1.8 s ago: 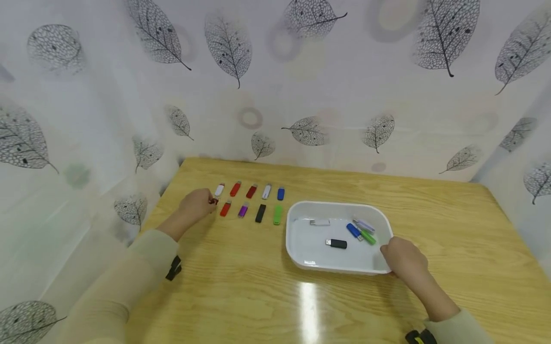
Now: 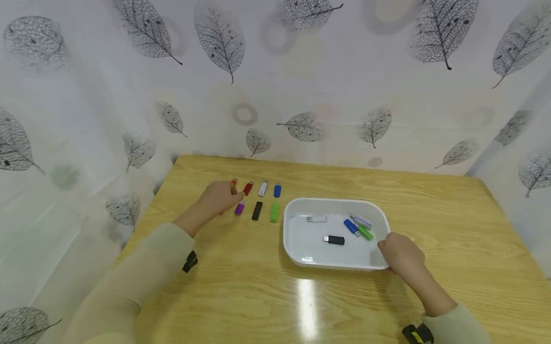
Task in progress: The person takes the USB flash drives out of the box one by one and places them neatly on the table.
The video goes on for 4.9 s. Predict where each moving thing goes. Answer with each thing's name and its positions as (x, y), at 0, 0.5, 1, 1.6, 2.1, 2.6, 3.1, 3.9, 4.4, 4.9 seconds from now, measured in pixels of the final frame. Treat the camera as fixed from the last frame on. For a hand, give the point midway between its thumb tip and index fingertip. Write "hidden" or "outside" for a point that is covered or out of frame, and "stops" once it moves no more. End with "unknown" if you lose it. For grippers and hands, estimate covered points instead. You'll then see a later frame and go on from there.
white USB drive: (317, 219) (317, 219) (317, 219) (317, 219) hidden hidden hidden hidden (282, 223) (276, 231)
left hand: (239, 198) (265, 192) (304, 193) (324, 217) (327, 219) (327, 230) (325, 229) (307, 219) (279, 234) (275, 240)
right hand: (387, 253) (386, 253) (387, 253) (388, 254) (388, 253) (388, 253) (388, 254) (391, 256) (394, 259) (397, 261)

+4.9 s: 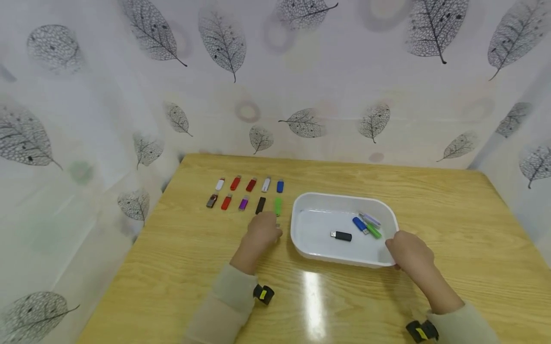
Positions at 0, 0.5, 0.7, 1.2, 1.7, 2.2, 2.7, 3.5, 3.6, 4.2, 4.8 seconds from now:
white USB drive: (278, 225) (276, 227) (275, 229) (273, 235) stops
left hand: (277, 233) (275, 233) (276, 231) (283, 222) (308, 212) (338, 220) (348, 232) (343, 239) (341, 238) (339, 237) (340, 232)

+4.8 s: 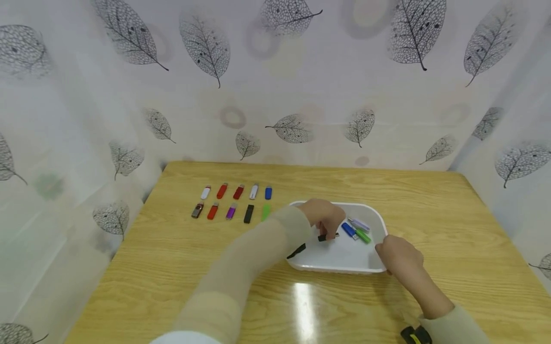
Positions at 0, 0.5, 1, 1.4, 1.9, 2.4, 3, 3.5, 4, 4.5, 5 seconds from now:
black USB drive: (327, 236) (318, 226) (306, 217) (280, 219) (251, 230) (241, 238) stops
left hand: (329, 236) (322, 227) (308, 222) (280, 223) (252, 232) (240, 240) (242, 240) (246, 233) (257, 224) (282, 216) (312, 213)

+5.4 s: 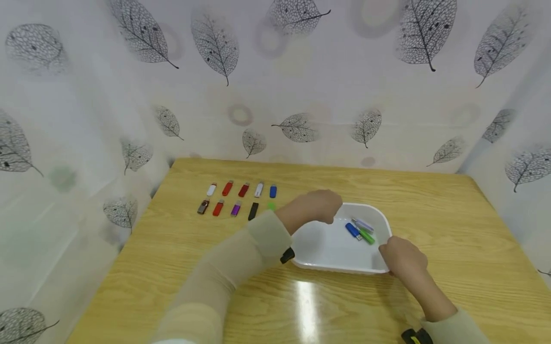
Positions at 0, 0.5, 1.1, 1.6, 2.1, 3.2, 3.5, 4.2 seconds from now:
blue USB drive: (353, 230) (353, 230) (355, 230) (340, 233) (334, 234) (333, 231) (331, 231) (317, 221)
left hand: (331, 220) (352, 225) (352, 232) (340, 234) (340, 234) (342, 233) (340, 231) (326, 219)

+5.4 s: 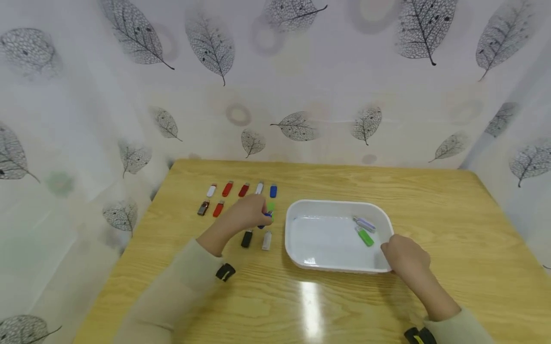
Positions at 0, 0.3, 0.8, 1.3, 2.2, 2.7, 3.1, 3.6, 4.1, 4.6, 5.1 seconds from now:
blue USB drive: (265, 220) (248, 222) (229, 226) (225, 230) (228, 229) (227, 234) stops
left hand: (263, 222) (246, 224) (227, 230) (225, 235) (228, 235) (228, 233) (234, 226) (255, 229) (283, 226) (319, 220) (340, 222)

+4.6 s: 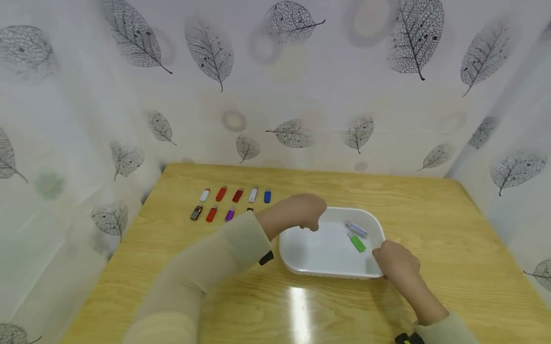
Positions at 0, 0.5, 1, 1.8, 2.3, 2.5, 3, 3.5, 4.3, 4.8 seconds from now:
green USB drive: (357, 243) (357, 243) (357, 243) (357, 244) (317, 239) (310, 233) hidden hidden (306, 229) (282, 219)
left hand: (314, 225) (334, 227) (347, 235) (352, 246) (325, 241) (319, 236) (313, 232) (315, 232) (307, 230) (282, 219)

